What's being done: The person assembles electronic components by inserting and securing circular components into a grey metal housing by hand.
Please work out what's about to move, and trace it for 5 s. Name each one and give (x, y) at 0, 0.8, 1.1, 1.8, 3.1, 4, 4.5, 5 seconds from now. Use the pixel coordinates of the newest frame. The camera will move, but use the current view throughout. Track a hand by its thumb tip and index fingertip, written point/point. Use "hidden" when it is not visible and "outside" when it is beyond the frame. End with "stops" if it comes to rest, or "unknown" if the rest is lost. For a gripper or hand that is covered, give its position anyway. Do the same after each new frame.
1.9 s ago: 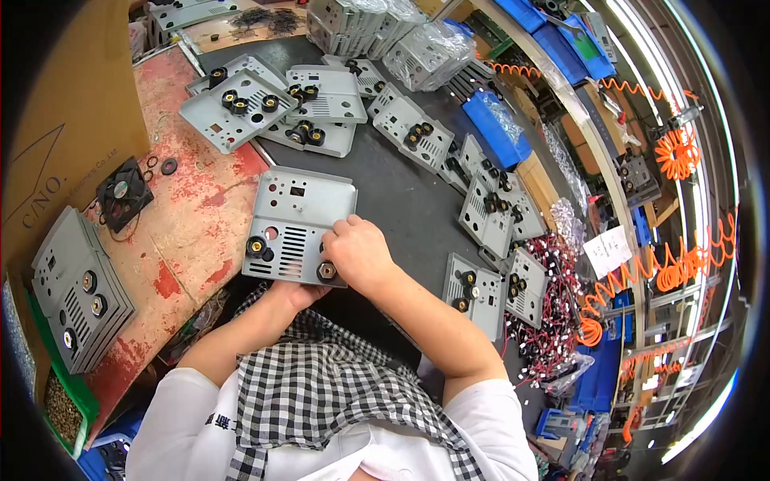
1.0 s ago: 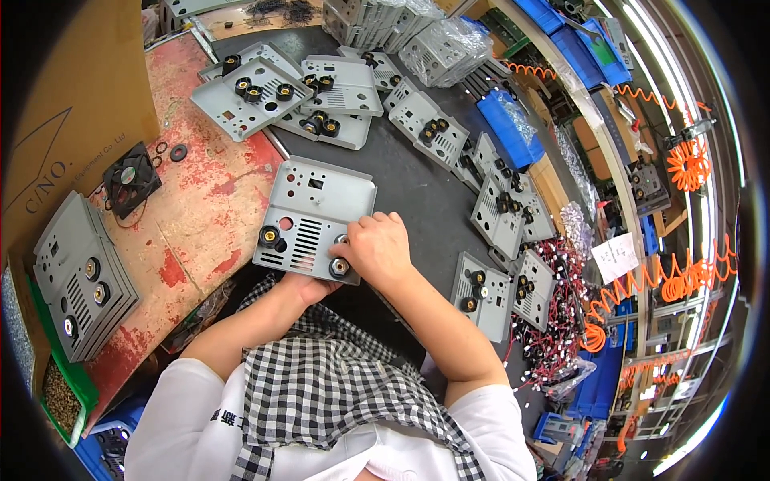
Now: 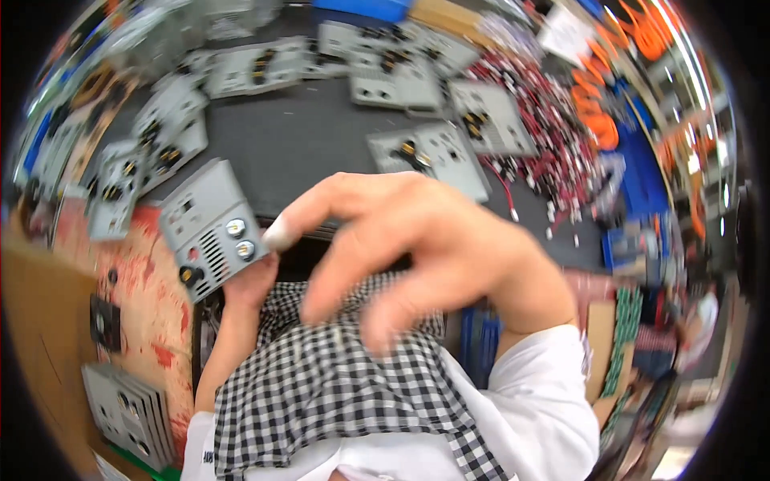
black round socket with nut: (190, 275) hidden hidden (189, 281) (202, 275) (183, 277) (232, 301) (213, 283)
left hand: (225, 243)/(247, 230) (237, 251)/(256, 249) (233, 247)/(249, 246) (193, 282)/(183, 277) (223, 284)/(208, 276) (193, 280)/(191, 276) (229, 303)/(235, 296) (209, 295)/(220, 273)
right hand: (365, 345)/(321, 309) (572, 372)/(576, 353) (576, 359)/(576, 339) outside (228, 248)/(224, 259) (208, 282)/(179, 260) (214, 268)/(205, 253) (230, 275)/(220, 260)

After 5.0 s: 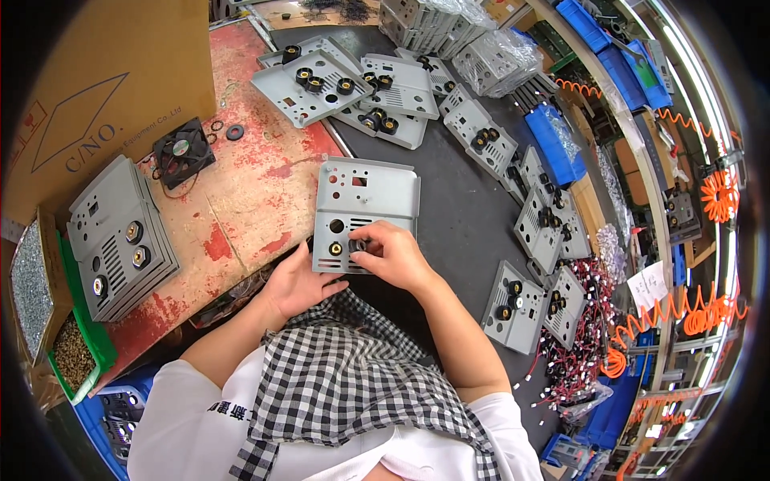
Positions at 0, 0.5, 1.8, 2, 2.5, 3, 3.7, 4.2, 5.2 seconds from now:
grey metal housing panel: (366, 214) (373, 221) (314, 200) (219, 183) (106, 232) stops
grey metal housing panel: (312, 88) (312, 88) (312, 88) (312, 88) (312, 88) (312, 88) (351, 179) (354, 203) (345, 195)
grey metal housing panel: (481, 137) (481, 137) (481, 137) (481, 137) (481, 137) (481, 137) (481, 137) (481, 137) (448, 225)
black round socket with nut: hidden (399, 247) (359, 221) (272, 202) (134, 227) (127, 229) stops
black round socket with nut: (336, 249) (337, 266) (277, 248) (186, 252) (94, 287) stops
black round socket with nut: (314, 84) (314, 84) (314, 84) (314, 84) (314, 84) (317, 84) (361, 165) (371, 224) (338, 224)
black round socket with nut: (303, 76) (303, 76) (303, 76) (303, 76) (303, 76) (307, 75) hidden hidden (334, 209)
black round socket with nut: (345, 85) (345, 85) (345, 85) (345, 85) (345, 85) (347, 86) (369, 148) (332, 241) (304, 213)
left hand: (314, 249)/(337, 243) (323, 285)/(336, 266) (273, 270)/(284, 238) (187, 280)/(177, 227) (95, 308)/(84, 274) (107, 309)/(90, 288) (342, 281)/(348, 260) (321, 244)/(340, 245) (334, 231)/(358, 241)
right hand: (355, 257)/(354, 238) (337, 272)/(345, 261) (372, 269)/(384, 253) (310, 248)/(313, 243) (165, 261)/(159, 248) (299, 130)/(303, 104) (326, 229)/(328, 222) (374, 188)/(383, 173) (387, 247)/(390, 232)

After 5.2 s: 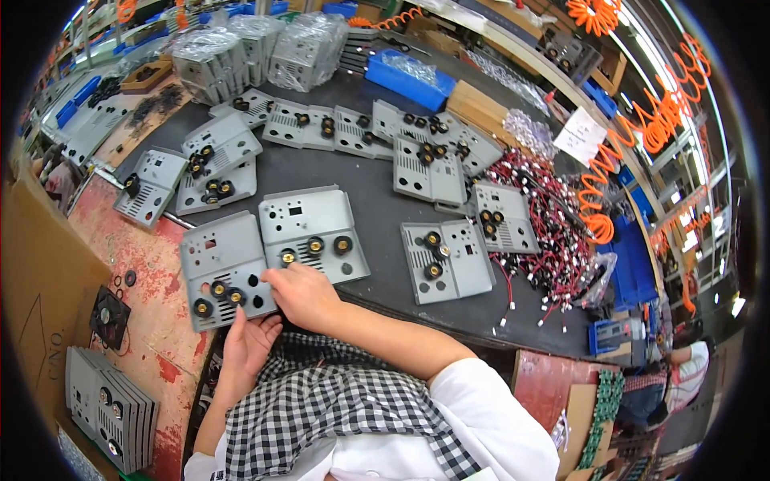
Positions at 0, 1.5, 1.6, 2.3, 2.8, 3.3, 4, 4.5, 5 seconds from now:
grey metal housing panel: (313, 237) (341, 221) (347, 219) stops
black round socket with nut: (236, 296) (235, 303) (237, 302) (234, 297) (271, 298) (277, 308) (282, 319) (271, 288) (274, 291)
black round socket with nut: (219, 290) (212, 294) stops
black round socket with nut: (202, 308) (210, 309) (212, 308) (216, 305) stops
left hand: (236, 304)/(263, 297) (272, 297)/(285, 286) (273, 294)/(287, 284) (286, 342)/(288, 330) (277, 314)/(273, 301) (279, 324)/(285, 311) (273, 321)/(281, 317) (266, 306)/(281, 289) (272, 304)/(282, 291)
right hand: (276, 291)/(269, 279) (361, 272)/(368, 268) (367, 270)/(373, 266) (246, 308)/(237, 285) (282, 306)/(279, 280) (266, 351)/(247, 340) (286, 310)/(278, 291) (281, 285)/(272, 271) (281, 291)/(285, 283)

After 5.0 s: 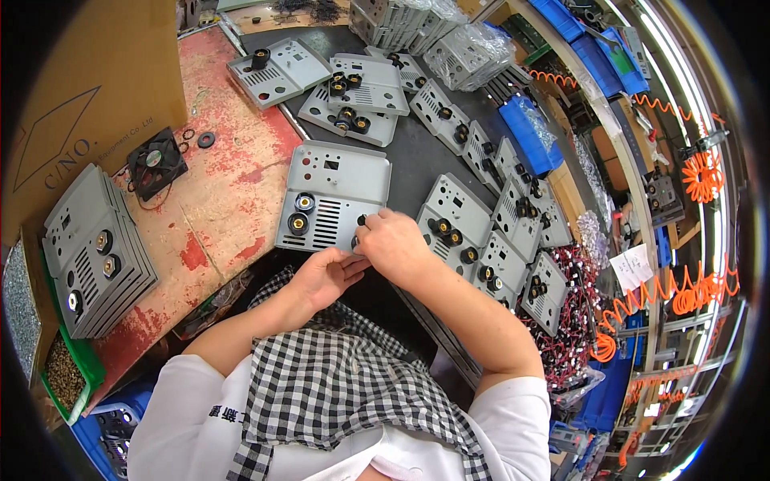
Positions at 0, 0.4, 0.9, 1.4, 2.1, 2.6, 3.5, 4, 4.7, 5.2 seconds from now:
black round socket with nut: (304, 203) (305, 204) (303, 204) (302, 204) (322, 205) (378, 245) (358, 268) (358, 228) stops
left hand: (345, 252)/(359, 247) (348, 254)/(363, 246) (348, 254)/(361, 248) (349, 253)/(363, 245) (346, 285)/(346, 274) (360, 246)/(369, 248) (338, 264)/(346, 266) (341, 215)/(358, 217) stops
right hand: (363, 246)/(370, 242) (362, 231)/(374, 225) (361, 252)/(361, 240) (381, 238)/(380, 234) (323, 221)/(326, 194) (375, 256)/(386, 236) (356, 277)/(358, 255) (359, 262)/(360, 241) (370, 221)/(368, 201) (365, 239)/(367, 228)

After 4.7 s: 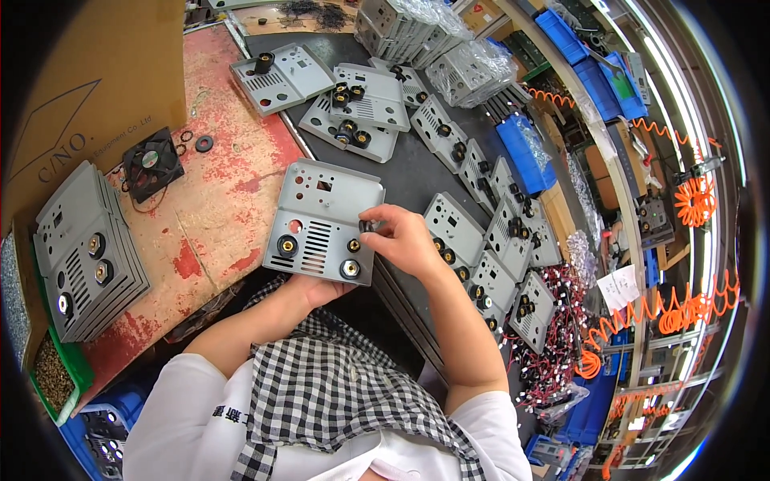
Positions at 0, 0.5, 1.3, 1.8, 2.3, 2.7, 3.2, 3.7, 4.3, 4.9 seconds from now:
grey metal housing panel: (325, 221) (325, 220) (325, 220) (326, 220) (326, 214) (336, 210) stops
black round socket with nut: (288, 245) (288, 240) (289, 240) (290, 241) (293, 241) (301, 238) (362, 264) (350, 243) (325, 238) (301, 307)
left hand: (336, 233)/(354, 234) (336, 232)/(353, 234) (336, 231)/(352, 232) (338, 231)/(353, 233) (337, 228)/(354, 232) (330, 302)/(330, 306) (352, 283)/(356, 266) (342, 259)/(344, 252) (306, 232)/(323, 228) (287, 297)/(295, 302)
right hand: (366, 238)/(365, 218) (360, 255)/(362, 244) (351, 253)/(361, 242) (368, 226)/(373, 208) (358, 239)/(361, 231) (304, 254)/(303, 223) (370, 267)/(362, 258) (359, 249)/(359, 236) (325, 260)/(328, 220) (306, 246)/(310, 228)

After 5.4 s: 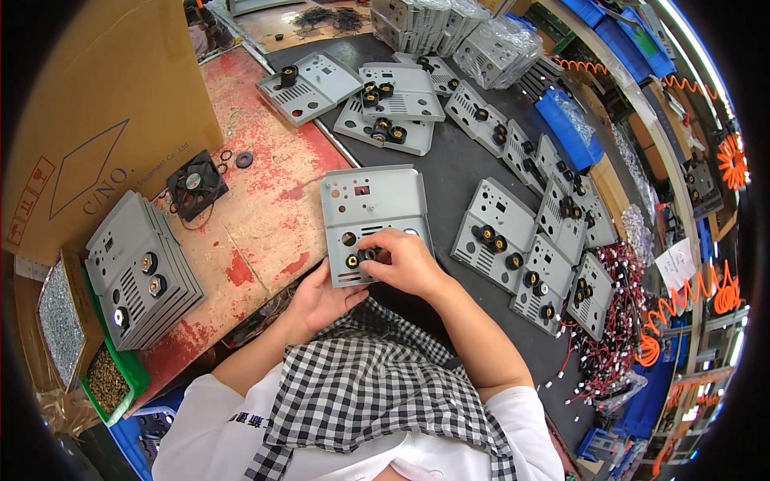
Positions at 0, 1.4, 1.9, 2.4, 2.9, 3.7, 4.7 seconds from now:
grey metal housing panel: (375, 224) (383, 236) (367, 224) (331, 225) (124, 235) (127, 264) (115, 259)
black round socket with nut: hidden hidden hidden hidden (195, 251) (168, 276) (128, 270)
black round socket with nut: (410, 233) (419, 255) (410, 240) (385, 239) (175, 222) (154, 254) (122, 249)
black round socket with nut: (353, 261) (351, 278) (341, 270) (306, 277) (124, 293) (121, 314) (98, 305)
left hand: (336, 264)/(357, 257) (344, 302)/(357, 276) (338, 293)/(349, 265) (311, 290)/(323, 261) (118, 330)/(98, 292) (212, 324)/(212, 315) (172, 288)/(185, 286)
right hand: (365, 267)/(362, 246) (360, 293)/(346, 286) (351, 271)/(359, 262) (356, 279)/(354, 268) (210, 269)/(205, 258) (189, 295)/(171, 274) (230, 294)/(210, 271)

